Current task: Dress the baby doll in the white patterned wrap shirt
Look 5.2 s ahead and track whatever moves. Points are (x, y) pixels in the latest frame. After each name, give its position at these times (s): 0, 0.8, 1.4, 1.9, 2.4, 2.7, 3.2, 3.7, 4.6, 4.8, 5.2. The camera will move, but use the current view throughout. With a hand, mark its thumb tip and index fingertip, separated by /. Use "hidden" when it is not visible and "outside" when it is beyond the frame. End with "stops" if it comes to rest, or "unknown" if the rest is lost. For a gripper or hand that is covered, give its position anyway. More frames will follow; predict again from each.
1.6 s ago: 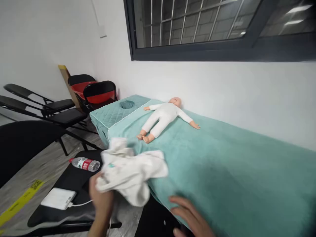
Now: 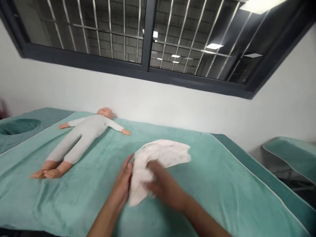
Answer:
white patterned wrap shirt: (158, 160) (145, 164) (153, 147) (151, 156) (139, 153) (129, 151) (134, 146) (123, 219) (136, 212) (131, 190) (142, 172)
white patterned baby pants: hidden hidden (133, 199) (121, 191) (118, 193) (183, 174) (215, 179) stops
right hand: (154, 178)/(153, 169) (181, 156)/(182, 155) (181, 167)/(177, 163) (178, 154)/(172, 144) (120, 220)/(117, 200) (196, 177)/(194, 169) (151, 151)/(148, 145) (130, 200)/(133, 195) (144, 182)/(147, 174) (157, 165)/(151, 163) (186, 170)/(179, 163)

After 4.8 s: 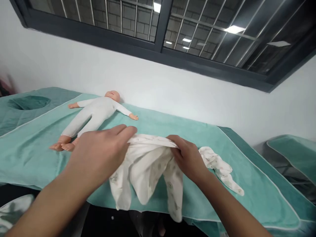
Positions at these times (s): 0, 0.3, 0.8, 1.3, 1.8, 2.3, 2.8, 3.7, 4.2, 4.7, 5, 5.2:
white patterned wrap shirt: (148, 165) (158, 150) (151, 156) (155, 140) (152, 136) (151, 137) (151, 133) (152, 132) (155, 132) stops
left hand: (123, 142)/(132, 136) (111, 138)/(123, 130) (131, 129)/(128, 132) (141, 125)/(144, 119) (148, 129)/(148, 119) (148, 127)/(146, 121) (146, 125)/(147, 118) (168, 153)/(169, 144) (166, 149)/(167, 148) (133, 143)/(139, 140) (131, 143)/(135, 143) (132, 145)/(136, 146)
right hand: (172, 147)/(165, 144) (199, 154)/(192, 147) (176, 137)/(174, 142) (168, 128)/(169, 124) (158, 129)/(164, 121) (156, 129)/(161, 123) (158, 125)/(162, 120) (183, 131)/(182, 132) (188, 128)/(188, 124) (168, 150)/(169, 145) (173, 148)/(170, 148) (176, 147)/(174, 147)

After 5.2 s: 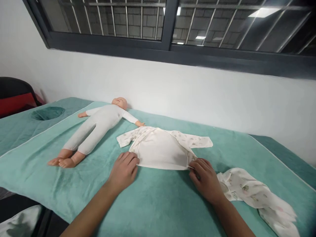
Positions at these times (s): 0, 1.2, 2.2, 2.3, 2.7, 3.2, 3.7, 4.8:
white patterned wrap shirt: (162, 149) (165, 151) (167, 152) (166, 152) (167, 152) (166, 151) (159, 153) (170, 151)
left hand: (133, 163)/(138, 165) (113, 130)/(118, 127) (115, 133)/(117, 130) (114, 132)/(117, 129) (113, 132)/(118, 129) (134, 137)/(137, 132) (130, 138)/(133, 132) (138, 161)/(139, 160)
right hand: (191, 169)/(188, 169) (144, 139)/(144, 135) (146, 140)/(145, 135) (147, 139)/(145, 135) (146, 140)/(145, 133) (143, 142)/(144, 133) (164, 139)/(168, 132) (150, 136)/(152, 132)

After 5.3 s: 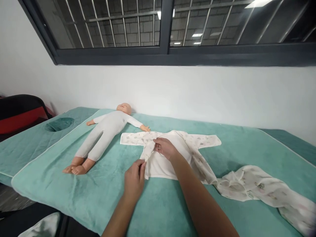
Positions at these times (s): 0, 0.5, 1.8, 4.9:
white patterned wrap shirt: (177, 151) (177, 152) (170, 154) (150, 158)
baby doll: (112, 124) (112, 124) (112, 124) (177, 148)
left hand: (144, 164)/(144, 163) (143, 162)/(143, 161) (132, 170)/(139, 161) (172, 157)/(175, 154)
right hand: (153, 140)/(155, 142) (156, 137)/(155, 133) (155, 140)/(154, 135) (178, 124)/(180, 119)

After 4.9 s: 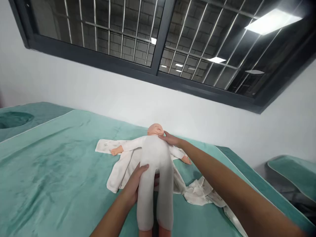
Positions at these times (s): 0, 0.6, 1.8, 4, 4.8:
white patterned wrap shirt: (129, 166) (129, 165) (128, 162) (140, 156) (137, 153)
left hand: (150, 165)/(153, 163) (118, 138)/(120, 138) (122, 143)/(121, 139) (151, 137)/(151, 139) (126, 175)/(128, 168)
right hand: (158, 135)/(161, 131) (126, 151)/(128, 147) (134, 144)/(139, 145) unknown

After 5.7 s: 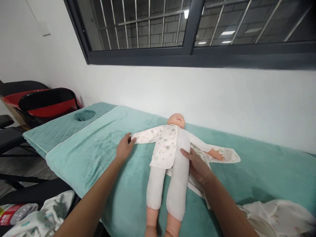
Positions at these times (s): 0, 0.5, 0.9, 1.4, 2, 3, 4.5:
white patterned wrap shirt: (164, 147) (163, 148) (161, 148) (159, 147) (166, 146) (188, 169) (184, 148)
left hand: (134, 138)/(131, 134) (134, 135)/(133, 128) (131, 135)/(131, 130) (134, 139)/(137, 137) (160, 165)/(161, 165) (194, 141)/(196, 139) unknown
right hand: (181, 148)/(179, 142) (179, 149)/(177, 142) (179, 148)/(176, 143) (180, 149)/(176, 142) (183, 149)/(178, 144) (198, 155)/(194, 150) (183, 149)/(190, 156)

